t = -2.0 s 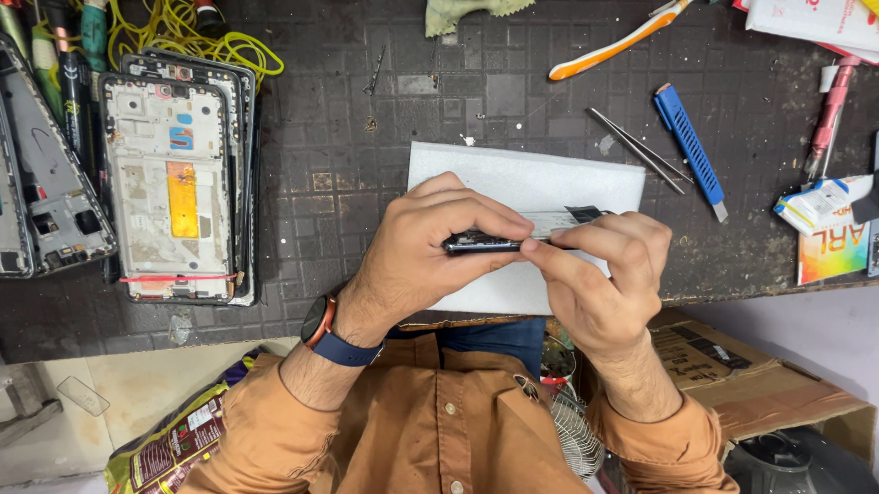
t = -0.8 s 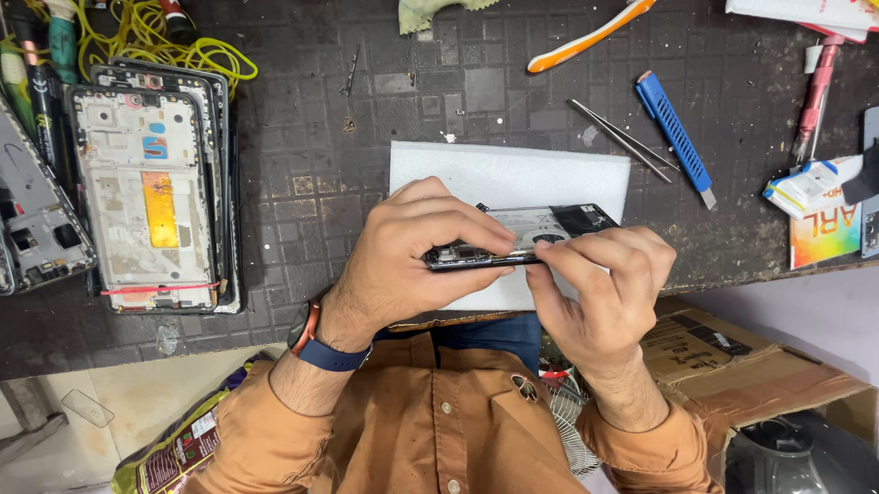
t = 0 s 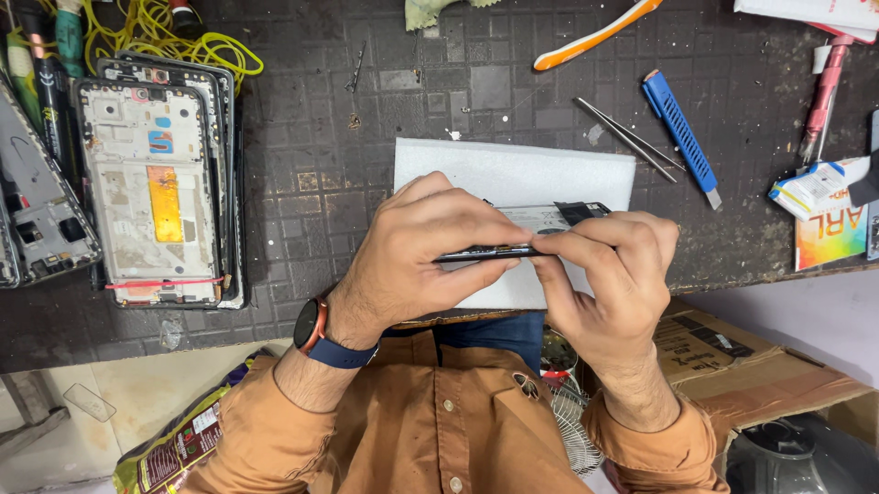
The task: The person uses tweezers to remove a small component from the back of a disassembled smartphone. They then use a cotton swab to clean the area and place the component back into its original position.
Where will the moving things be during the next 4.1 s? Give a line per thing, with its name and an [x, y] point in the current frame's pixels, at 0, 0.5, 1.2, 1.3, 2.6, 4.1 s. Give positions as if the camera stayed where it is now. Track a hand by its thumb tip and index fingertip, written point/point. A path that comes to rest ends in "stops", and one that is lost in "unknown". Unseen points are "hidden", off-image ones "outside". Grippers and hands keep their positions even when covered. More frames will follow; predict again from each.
opened smartphone with white battery: [527, 233] [528, 235] [478, 246] [483, 248] [526, 233] [530, 237]
left hand: [508, 264]/[521, 234] [512, 269]/[524, 241] [493, 260]/[494, 233] [495, 261]/[499, 235] [513, 269]/[522, 243] [508, 268]/[520, 243]
right hand: [539, 251]/[547, 239] [533, 261]/[547, 243] [294, 54]/outside [284, 43]/outside [631, 161]/[649, 148] [535, 256]/[550, 246]

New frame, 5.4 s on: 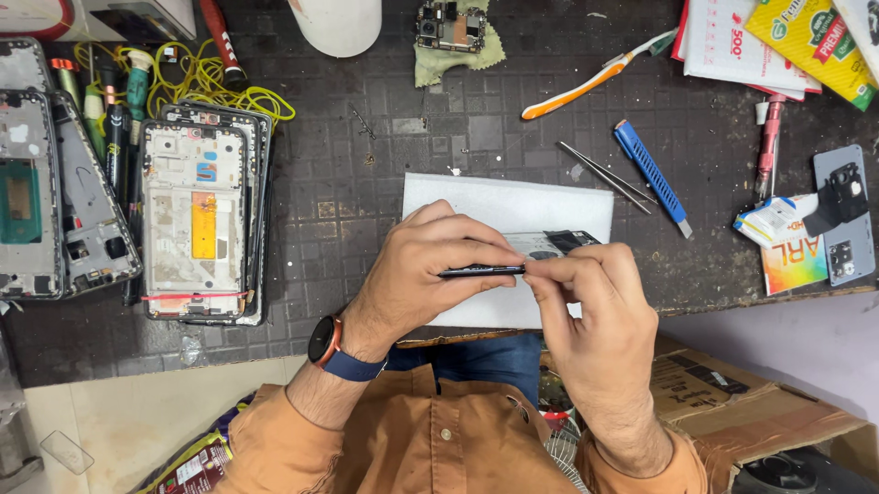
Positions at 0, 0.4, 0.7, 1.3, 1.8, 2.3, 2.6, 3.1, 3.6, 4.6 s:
left hand: [507, 285]/[516, 259] [509, 286]/[516, 260] [508, 286]/[516, 258] [508, 286]/[516, 257] [507, 286]/[515, 257] [508, 286]/[515, 257] [507, 289]/[514, 262] [497, 302]/[515, 282] [497, 313]/[520, 243] [491, 313]/[506, 217]
right hand: [532, 275]/[541, 265] [531, 278]/[537, 265] [531, 277]/[538, 259] [534, 279]/[537, 259] [533, 275]/[531, 265] [537, 274]/[528, 261] [537, 290]/[549, 277] [545, 291]/[557, 285] [535, 302]/[551, 298] [538, 296]/[564, 309]

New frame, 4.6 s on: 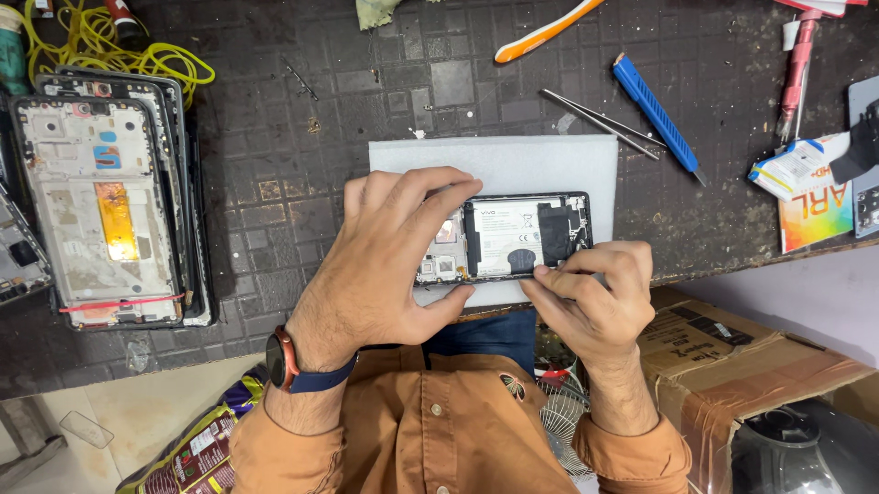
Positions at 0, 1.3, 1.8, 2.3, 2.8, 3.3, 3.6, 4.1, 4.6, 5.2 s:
left hand: [465, 296]/[473, 186] [468, 295]/[467, 189] [467, 289]/[468, 186] [460, 285]/[466, 185] [462, 285]/[466, 187] [449, 295]/[460, 277] [452, 295]/[460, 278] [449, 293]/[460, 279] [447, 297]/[458, 281] [457, 284]/[452, 269]
right hand: [523, 269]/[551, 284] [521, 276]/[539, 274] [523, 274]/[534, 270] [511, 278]/[526, 269] [481, 277]/[497, 263] stops

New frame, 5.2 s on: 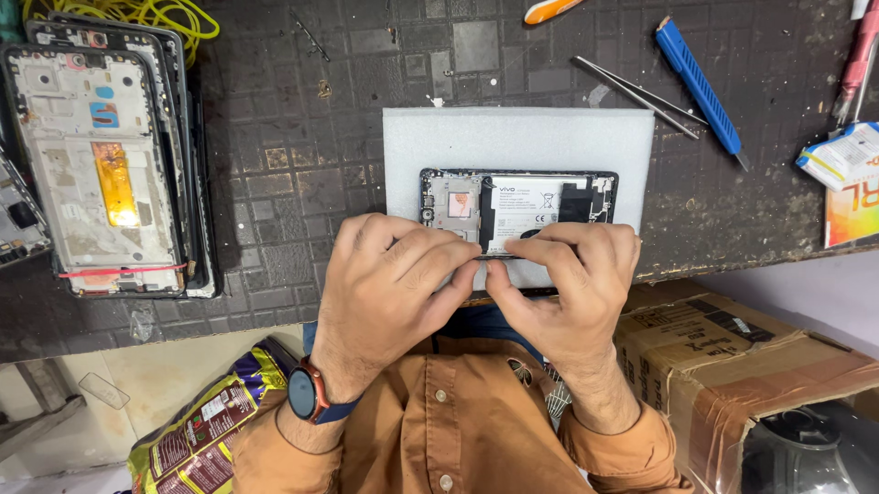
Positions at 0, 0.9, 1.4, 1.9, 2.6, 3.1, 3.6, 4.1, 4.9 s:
small thin black strip component: [313, 40] [313, 40] [313, 40] [313, 40] [311, 18] [309, 2] [356, 39] [343, 22] [525, 353]
left hand: [473, 266]/[468, 250] [467, 275]/[466, 264] [466, 274]/[465, 260] [469, 276]/[465, 258] [331, 64]/[278, 12] [308, 34]/[295, 40] [325, 41]/[308, 24] [321, 35]/[311, 31] [503, 363]/[490, 346]
right hand: [496, 258]/[516, 249] [497, 258]/[516, 248] [496, 260]/[516, 249] [497, 260]/[518, 242] [501, 259]/[528, 244] [509, 260]/[532, 246] [529, 257]/[547, 245] [563, 265]/[589, 248] [520, 330]/[544, 323]

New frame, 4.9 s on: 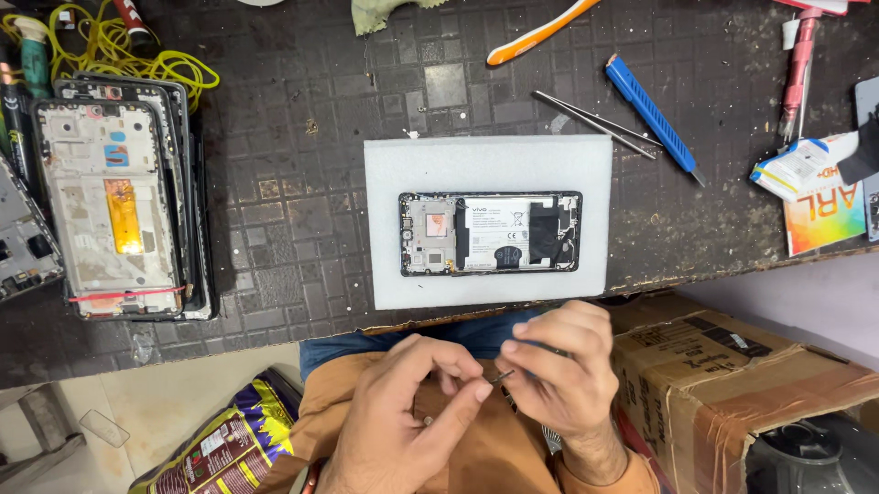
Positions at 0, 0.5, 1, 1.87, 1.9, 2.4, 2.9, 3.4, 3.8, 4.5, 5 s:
small thin black strip component: [501, 376] [493, 370] [471, 283] [468, 279] [468, 279] [468, 280] [469, 279] [490, 335] [477, 360] [474, 289] [482, 326]
left hand: [481, 387]/[468, 370] [478, 374]/[467, 359] [453, 293]/[433, 234] [453, 290]/[432, 245] [453, 289]/[432, 245] [452, 289]/[435, 250] [454, 289]/[436, 256] [458, 346]/[438, 325] [475, 364]/[466, 350] [437, 298]/[428, 266] [462, 330]/[453, 309]
right hand: [497, 354]/[518, 346] [488, 357]/[512, 346] [495, 288]/[499, 280] [484, 287]/[488, 273] [484, 287]/[489, 274] [485, 292]/[487, 279] [485, 287]/[489, 276] [504, 326]/[518, 321] [486, 359]/[506, 351] [497, 301]/[498, 290] [497, 328]/[500, 311]

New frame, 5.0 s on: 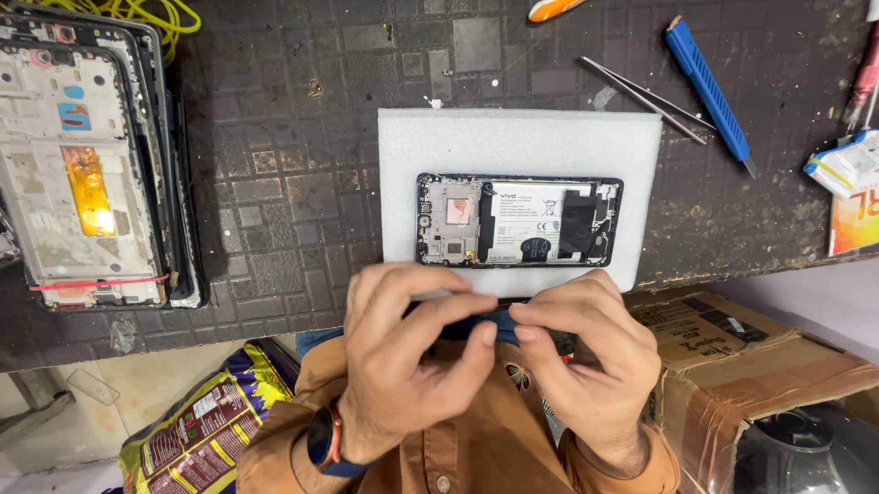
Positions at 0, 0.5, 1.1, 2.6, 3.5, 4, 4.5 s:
small thin black strip component: [505, 318] [512, 345] [519, 358] [512, 336] [520, 325] [490, 270] [486, 265]
left hand: [486, 325]/[478, 302] [493, 344]/[493, 330] [513, 367]/[503, 351] [511, 352]/[503, 326] [504, 346]/[488, 312] [463, 288]/[438, 242] [459, 266]/[428, 219]
right hand: [522, 322]/[528, 304] [522, 341]/[538, 325] [520, 348]/[539, 341] [621, 239]/[652, 207] [533, 324]/[536, 313] [511, 271]/[517, 265] [510, 268]/[514, 257]

